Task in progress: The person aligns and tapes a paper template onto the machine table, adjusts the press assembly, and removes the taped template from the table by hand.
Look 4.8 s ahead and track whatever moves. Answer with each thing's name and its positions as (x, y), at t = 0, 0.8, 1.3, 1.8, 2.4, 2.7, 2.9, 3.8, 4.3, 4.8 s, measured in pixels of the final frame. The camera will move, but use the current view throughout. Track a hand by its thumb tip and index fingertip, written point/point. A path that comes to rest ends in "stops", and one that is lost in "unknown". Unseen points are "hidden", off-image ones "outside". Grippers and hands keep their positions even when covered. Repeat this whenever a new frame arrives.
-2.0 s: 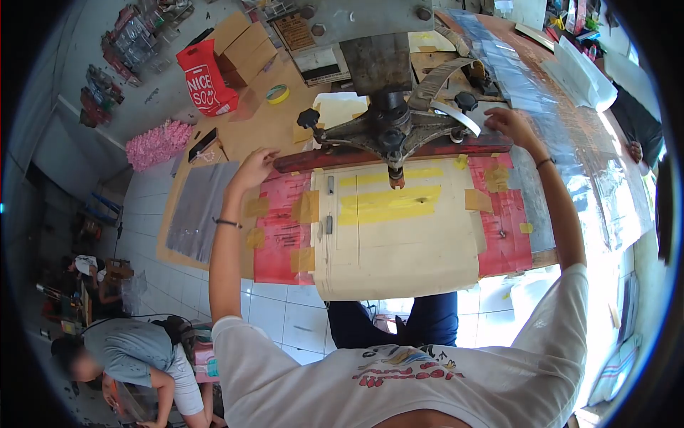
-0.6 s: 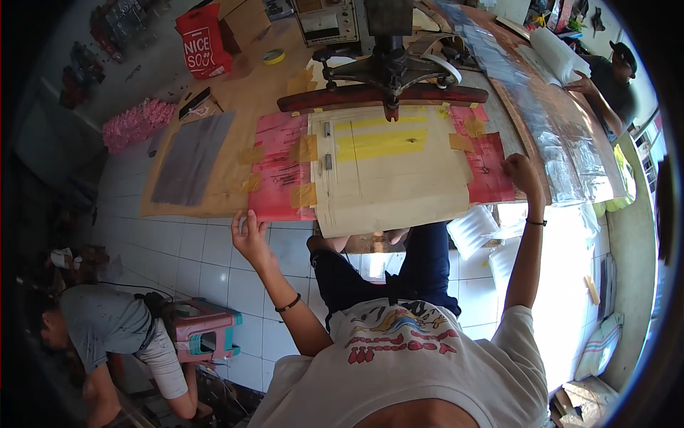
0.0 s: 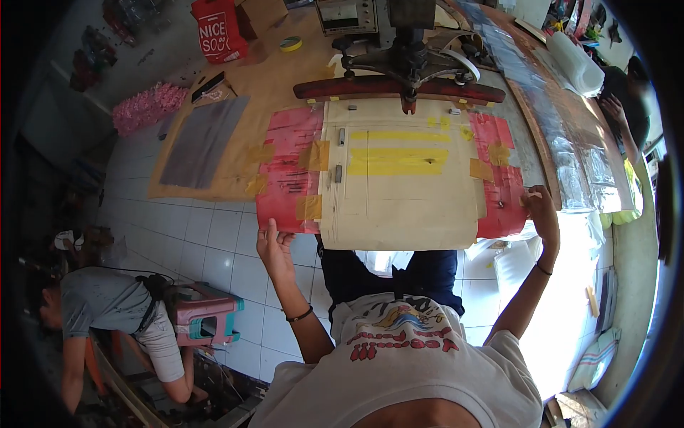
taped cream paper template with red backing sheet: (398, 171) (390, 159) (392, 152) (390, 142) (394, 148) (399, 166) (401, 172) (388, 194) (376, 184) (373, 212)
left hand: (271, 220)/(269, 215) (297, 218)/(296, 211) (296, 211)/(294, 212) (319, 101)/(304, 86) (327, 110)/(308, 94) (324, 117)/(311, 110) (321, 120)/(315, 118) (286, 137)/(291, 137) (272, 132)/(285, 134) (254, 142)/(265, 144)
right hand: (524, 197)/(529, 192) (513, 194)/(514, 192) (514, 189)/(514, 191) (500, 146)/(505, 145) (495, 168)/(500, 156) (495, 169)/(499, 157) (495, 170)/(498, 157) (506, 189)/(507, 178) (509, 178)/(512, 163) (516, 194)/(517, 183)

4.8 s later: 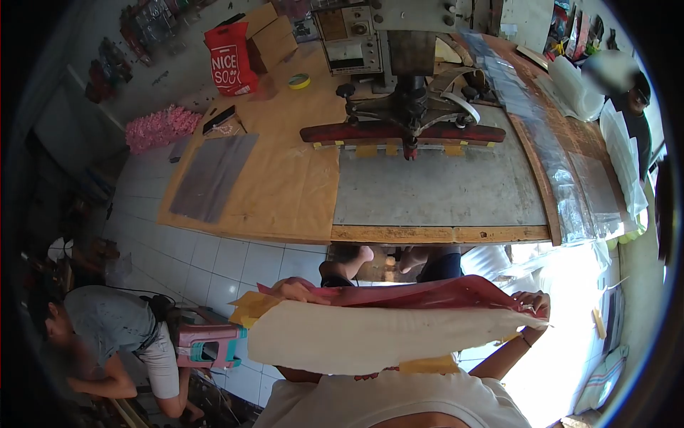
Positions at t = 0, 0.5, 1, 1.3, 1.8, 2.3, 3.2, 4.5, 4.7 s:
taped cream paper template with red backing sheet: (390, 326) (393, 329) (395, 327) (393, 326) (397, 303) (321, 324) (225, 192) (230, 188) (231, 188)
left hand: (292, 305)/(299, 292) (306, 304)/(308, 294) (309, 299)/(308, 293) (308, 301)/(306, 296) (265, 311)/(271, 306) (198, 318)/(192, 306) (164, 251)/(162, 244) (201, 202)/(197, 190) (311, 219)/(306, 195)
right hand: (519, 306)/(522, 294) (525, 325)/(526, 314) (528, 314)/(528, 293) (515, 310)/(513, 293) (512, 287)/(513, 278) (439, 300)/(410, 281) (283, 169)/(274, 164) (338, 215)/(331, 200) (371, 233)/(367, 213)

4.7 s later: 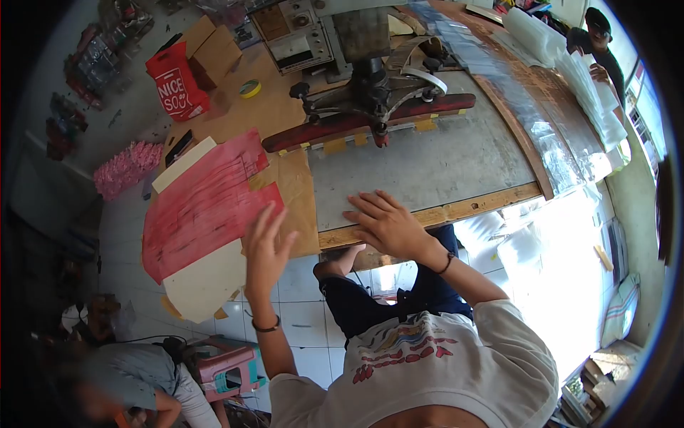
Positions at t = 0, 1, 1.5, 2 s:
left hand: (295, 233)/(284, 209) (381, 242)/(342, 203) (419, 240)/(384, 183) (418, 236)/(387, 185)
right hand: (360, 232)/(351, 213) (533, 155)/(528, 148) (513, 159)/(510, 153) (516, 154)/(514, 150)

